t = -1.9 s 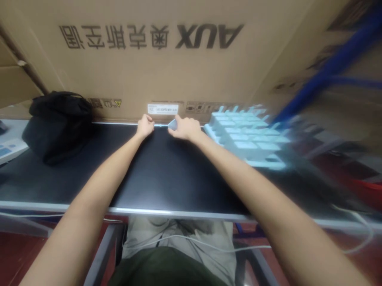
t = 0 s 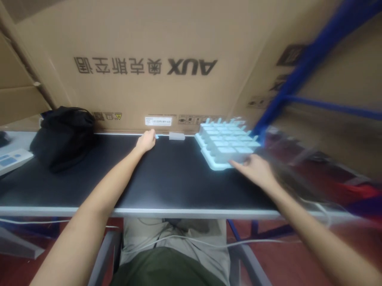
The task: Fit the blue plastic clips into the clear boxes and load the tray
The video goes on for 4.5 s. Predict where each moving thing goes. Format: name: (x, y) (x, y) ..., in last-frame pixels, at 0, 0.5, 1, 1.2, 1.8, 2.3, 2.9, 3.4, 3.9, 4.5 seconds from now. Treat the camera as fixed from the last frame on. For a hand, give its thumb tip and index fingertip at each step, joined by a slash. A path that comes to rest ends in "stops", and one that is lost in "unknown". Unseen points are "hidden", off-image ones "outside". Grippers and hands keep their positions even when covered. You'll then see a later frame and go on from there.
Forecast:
clear plastic mold box: (239, 158) (249, 155) (169, 147) (164, 145) (163, 148) (163, 147) (159, 137) (160, 138) (159, 139) (169, 132)
blue plastic stick clip: hidden hidden (164, 137) (157, 140) (151, 134) (153, 137) (150, 134) (151, 135) hidden hidden
left hand: (155, 138)/(156, 137) (157, 131)/(155, 136) (158, 129)/(161, 137) (161, 135)/(161, 142) (147, 130)/(148, 131) (147, 142)/(155, 138) (142, 138)/(150, 131) (144, 135)/(150, 130) (148, 140)/(152, 137) (155, 143)/(159, 141)
right hand: (230, 162)/(244, 164) (239, 155)/(250, 157) (168, 155)/(174, 147) (163, 151)/(165, 144) (159, 151)/(165, 144) (158, 152)/(165, 143) (157, 140)/(161, 133) (158, 143)/(161, 135) (156, 144)/(161, 136) (167, 140)/(169, 129)

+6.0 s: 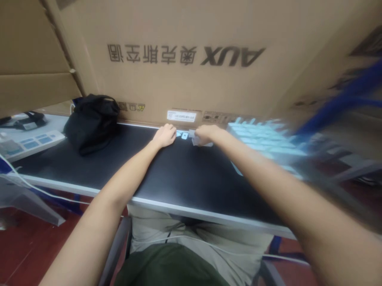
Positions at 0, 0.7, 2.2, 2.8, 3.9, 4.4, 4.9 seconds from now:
clear plastic mold box: (193, 135) (197, 137) hidden hidden (200, 140) (197, 138) (207, 140)
left hand: (175, 135)/(175, 136) (183, 140)/(185, 139) (172, 134)/(172, 134) (172, 134)/(172, 134) (173, 135)/(174, 135) stops
right hand: (199, 146)/(197, 140) (200, 144)/(198, 136) (189, 143)/(188, 140) (187, 141)/(188, 139) (211, 145)/(205, 141) (197, 137)/(199, 135) (188, 142)/(189, 141)

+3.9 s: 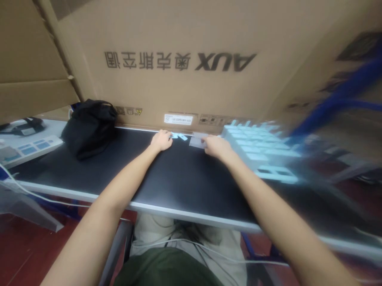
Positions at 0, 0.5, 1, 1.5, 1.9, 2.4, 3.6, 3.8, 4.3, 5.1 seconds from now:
left hand: (171, 138)/(172, 137) (170, 137)/(171, 136) (170, 137)/(171, 138) (169, 136)/(170, 137) (169, 135)/(170, 136) (174, 140)/(175, 141) (197, 140)/(200, 135) (201, 140)/(201, 136) (204, 139)/(200, 136) (187, 137)/(184, 138)
right hand: (208, 147)/(202, 143) (194, 139)/(195, 137) (185, 145)/(186, 143) (184, 145)/(185, 145) (179, 148)/(176, 144) (275, 154)/(295, 153) (239, 164)/(257, 167) stops

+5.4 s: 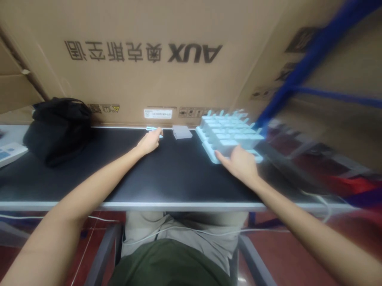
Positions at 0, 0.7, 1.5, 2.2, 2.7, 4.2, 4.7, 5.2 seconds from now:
clear plastic mold box: (226, 151) (225, 151) (225, 151) (224, 150) (225, 150) (162, 121) (157, 126) (183, 132)
left hand: (155, 140)/(162, 136) (167, 142)/(173, 142) (172, 138)/(175, 136) (179, 133)/(177, 129) (179, 134)/(179, 132) (153, 133)/(155, 135) (150, 134)/(151, 133) (153, 138)/(154, 137)
right hand: (216, 152)/(233, 153) (215, 153)/(232, 152) (215, 152)/(232, 153) (214, 151)/(231, 152) (214, 150)/(234, 146) (155, 126)/(162, 116) (150, 131)/(159, 122) (181, 134)/(183, 125)

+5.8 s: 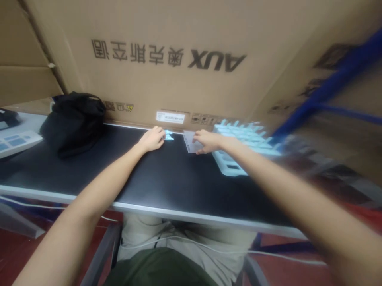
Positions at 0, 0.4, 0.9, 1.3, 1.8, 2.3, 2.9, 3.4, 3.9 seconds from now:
clear plastic mold box: hidden hidden (270, 158) (268, 157) (269, 158) (312, 148) (199, 144) (193, 145) (201, 148)
blue plastic stick clip: hidden hidden (277, 145) (276, 143) (278, 143) (340, 132) (195, 129) (176, 125) (164, 133)
small blue slotted cap: hidden hidden (271, 150) (271, 149) (272, 149) (327, 138) (197, 134) (192, 137) (201, 142)
left hand: (162, 139)/(164, 139) (180, 138)/(184, 132) (183, 137)/(189, 134) (181, 137)/(188, 133) (193, 160)/(194, 161) (187, 138)/(182, 143) (194, 123)/(191, 126) (174, 118)/(171, 121) (159, 129)/(156, 127)
right hand: (197, 153)/(193, 144) (218, 142)/(217, 132) (258, 160)/(266, 162) (255, 159)/(270, 161) (254, 159)/(273, 157) (285, 150)/(304, 153) (195, 151)/(204, 143) (189, 154)/(198, 147) (198, 153)/(199, 146)

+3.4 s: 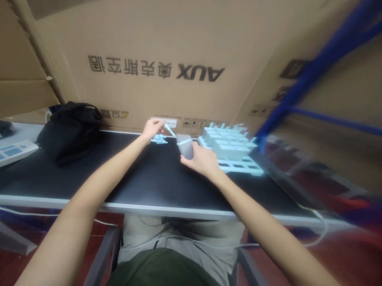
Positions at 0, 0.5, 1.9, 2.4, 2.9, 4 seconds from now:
clear plastic mold box: (186, 148) (193, 150) (172, 133) (164, 134) (195, 134) (187, 137)
blue plastic stick clip: (169, 130) (159, 138) hidden hidden hidden hidden
small blue slotted cap: (184, 141) (193, 145) (170, 133) hidden hidden hidden
left hand: (168, 123)/(165, 127) (154, 134)/(151, 132) (227, 215)/(243, 221) unknown
right hand: (182, 156)/(191, 150) (190, 155)/(191, 149) (169, 141)/(169, 130) (162, 137)/(162, 125) (194, 139)/(189, 130) (190, 136)/(186, 135)

